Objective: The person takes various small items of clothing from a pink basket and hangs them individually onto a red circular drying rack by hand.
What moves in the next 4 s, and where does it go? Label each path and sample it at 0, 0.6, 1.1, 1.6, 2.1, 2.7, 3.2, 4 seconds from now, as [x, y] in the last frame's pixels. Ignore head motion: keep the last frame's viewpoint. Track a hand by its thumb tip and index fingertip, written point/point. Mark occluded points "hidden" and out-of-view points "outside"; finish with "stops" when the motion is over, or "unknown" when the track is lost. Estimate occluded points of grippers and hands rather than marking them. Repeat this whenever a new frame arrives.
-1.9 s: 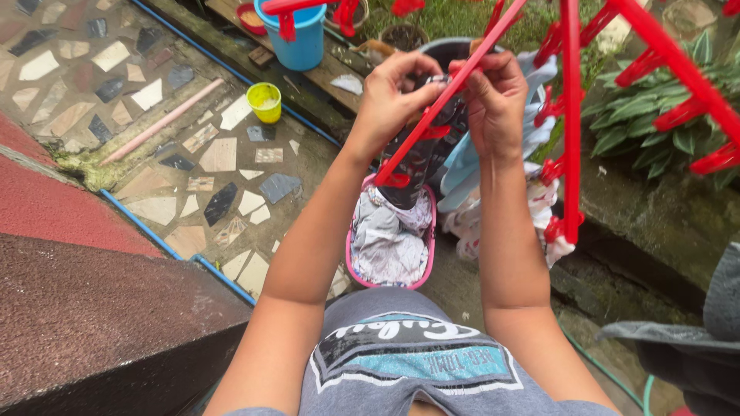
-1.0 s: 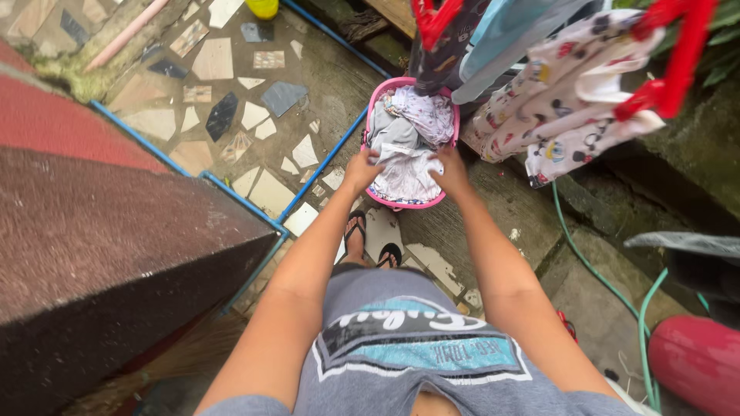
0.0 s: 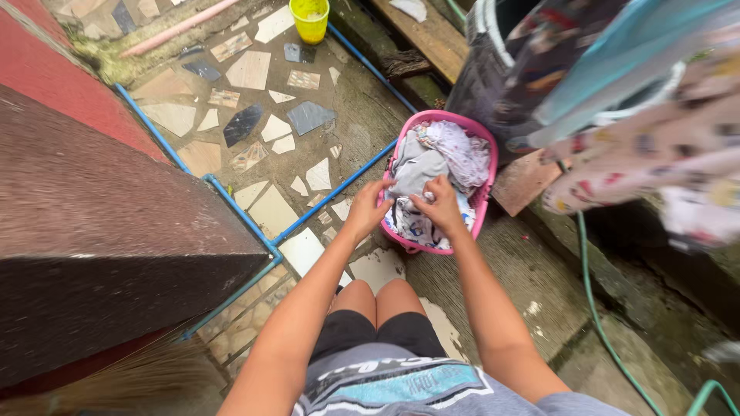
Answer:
plain white small tank top: [422, 202] [537, 247] [502, 239] [562, 267] [500, 226] [479, 164] [486, 129] [482, 99]
left hand: [392, 204]/[393, 184] [471, 166]/[480, 153] [447, 158]/[422, 120] [511, 194]/[519, 178] [556, 153]/[559, 149] [552, 64]/[541, 68] [559, 20]/[563, 21] outside
right hand: [414, 199]/[428, 196] [587, 198]/[624, 141] [521, 221]/[515, 197] [547, 230]/[562, 178] [542, 193]/[560, 149] [708, 11]/outside outside outside

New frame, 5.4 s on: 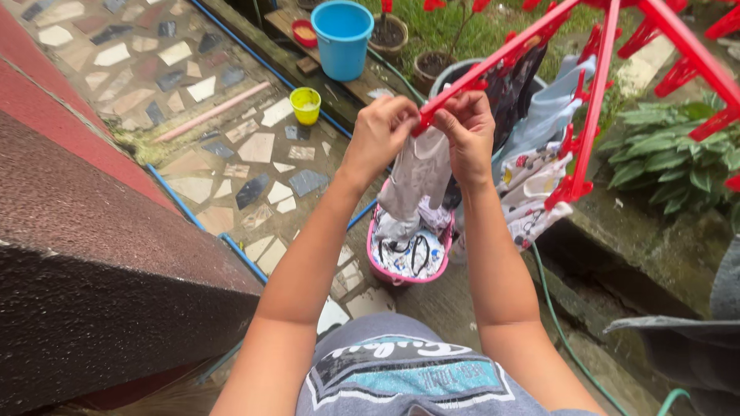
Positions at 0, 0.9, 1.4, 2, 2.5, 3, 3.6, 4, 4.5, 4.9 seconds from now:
red circular clip drying rack: [607, 40] hidden hidden [565, 89] [565, 89] [565, 89] [565, 89] [565, 89] outside outside
plain white small tank top: [416, 173] [526, 154] stops
printed garment with black trim: [408, 253] [408, 253] [417, 243] [400, 221] [381, 252] [410, 215] [405, 214] [433, 160] [453, 96] [449, 81]
left hand: [416, 121]/[415, 114] [387, 248]/[386, 241] [385, 246]/[383, 237] [414, 201]/[414, 193] [426, 208]/[419, 196] [396, 166]/[390, 161] [415, 161]/[411, 150] [475, 125]/[471, 116] [496, 17]/[492, 16] [502, 4]/[498, 3]
right hand: [441, 112]/[460, 103] [416, 245]/[417, 243] [394, 234]/[393, 226] [422, 221]/[426, 197] [416, 230]/[411, 208] [447, 220]/[440, 206] [463, 177]/[461, 163] [480, 126]/[484, 115] [550, 1]/outside outside

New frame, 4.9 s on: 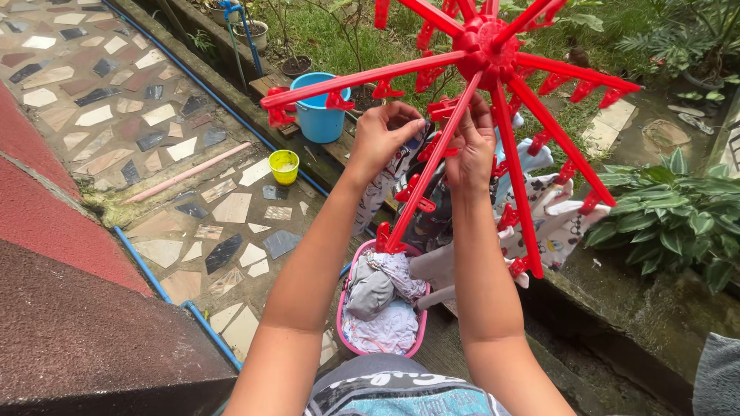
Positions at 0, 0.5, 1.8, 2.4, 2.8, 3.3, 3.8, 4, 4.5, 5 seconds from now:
red circular clip drying rack: [488, 58] [480, 63] [458, 65] [437, 366] stops
printed garment with black trim: [387, 179] [396, 187] [392, 202] [402, 208] stops
white tank top with pink trim: [382, 329] [382, 329] [382, 329] [382, 329] [382, 329] [382, 329] [382, 329] [377, 314] [386, 309] [387, 306]
left hand: [421, 123]/[418, 120] [435, 111]/[434, 107] [386, 148]/[384, 144] [391, 146]/[391, 130] [363, 255]/[363, 247] [348, 310]/[348, 302] [348, 326]/[349, 323] [349, 326]/[349, 323] [370, 323]/[366, 296] [377, 292]/[376, 285]
right hand: [466, 110]/[471, 91] [467, 116]/[471, 100] [433, 140]/[442, 131] [418, 156]/[448, 129] [397, 257]/[390, 246] [389, 336]/[391, 327] [370, 329]/[379, 335] [366, 328]/[378, 335] [404, 297]/[405, 291] [462, 287]/[466, 275]

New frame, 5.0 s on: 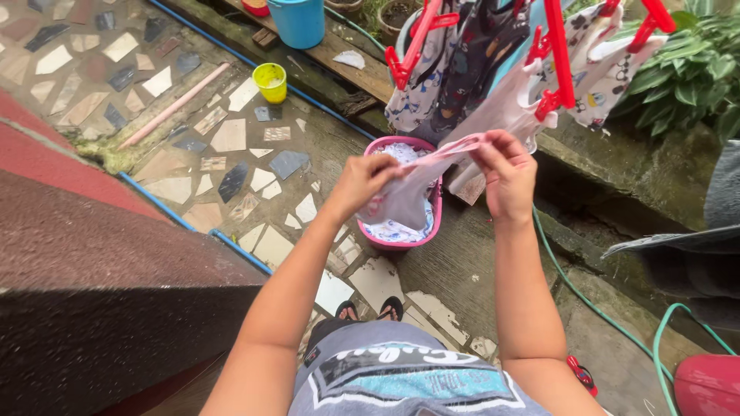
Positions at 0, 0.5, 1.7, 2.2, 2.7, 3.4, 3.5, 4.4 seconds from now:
red circular clip drying rack: [555, 35] [555, 35] [555, 35] [555, 35] [555, 35] [555, 35] [555, 35] outside
white tank top with pink trim: [410, 185] [354, 193] [356, 233] [375, 234] [393, 214] [344, 237] [344, 224] [341, 86]
left hand: [399, 171]/[396, 166] [366, 106]/[377, 110] [389, 155]/[396, 159] [388, 179]/[374, 164] [330, 175]/[335, 162] [284, 172]/[293, 163] [282, 166]/[293, 169] [383, 53]/[383, 46]
right hand: [486, 146]/[489, 133] [386, 216]/[394, 172] [413, 175]/[417, 159] [432, 166]/[435, 148] [487, 151]/[484, 144] [435, 187]/[440, 177] [432, 171]/[438, 159] [431, 39]/[435, 12]

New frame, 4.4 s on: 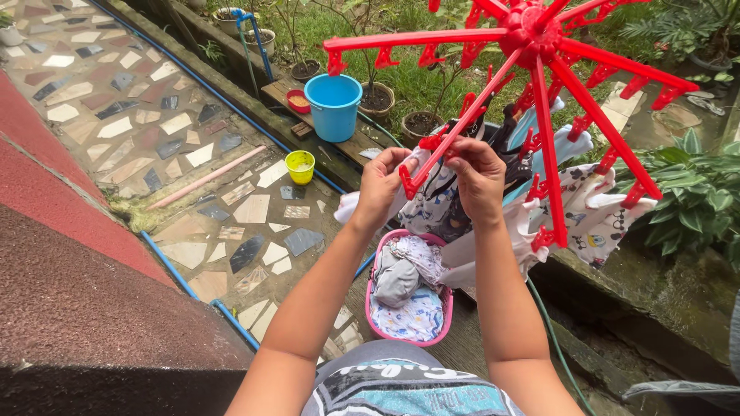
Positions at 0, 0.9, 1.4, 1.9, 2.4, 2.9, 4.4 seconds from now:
red circular clip drying rack: [532, 44] [500, 26] [507, 34] [498, 68] [501, 98] [545, 128] [512, 35]
white tank top with pink trim: [387, 191] [384, 185] [403, 206] [378, 194] [385, 207] [428, 205] [557, 217]
left hand: [415, 163]/[415, 158] [396, 129]/[398, 122] [383, 170]/[385, 158] [329, 221]/[321, 210] [365, 170]/[363, 164] [426, 184]/[425, 178] [531, 12]/outside
right hand: [455, 159]/[460, 141] [437, 124]/[450, 112] [406, 168]/[412, 148] [391, 138]/[399, 132] [400, 153]/[418, 145] [448, 186]/[461, 159] [496, 85]/[530, 51]

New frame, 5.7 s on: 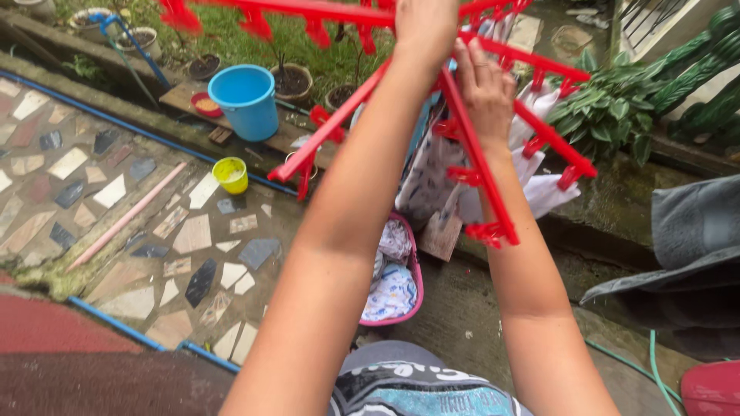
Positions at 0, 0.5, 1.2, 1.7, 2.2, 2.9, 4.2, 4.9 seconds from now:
red circular clip drying rack: [445, 58] [533, 139] [533, 139] [533, 139] [533, 139] [533, 139] [533, 139] outside
white garment with blue print: [390, 295] [390, 295] [390, 295] [390, 295] [398, 280] [509, 312] [459, 288] [381, 156]
left hand: [447, 17]/[445, 13] [419, 168]/[429, 139] [364, 317]/[354, 302] [364, 322]/[361, 312] [393, 299]/[393, 287] [414, 308]/[399, 299] [413, 204]/[415, 199] [378, 84]/[377, 78]
right hand: [461, 84]/[460, 45] [482, 166]/[481, 132] [413, 270]/[409, 255] [413, 280]/[410, 259] [427, 281]/[428, 269] [557, 226]/[560, 212] [428, 199]/[433, 181] [443, 30]/[441, 5]

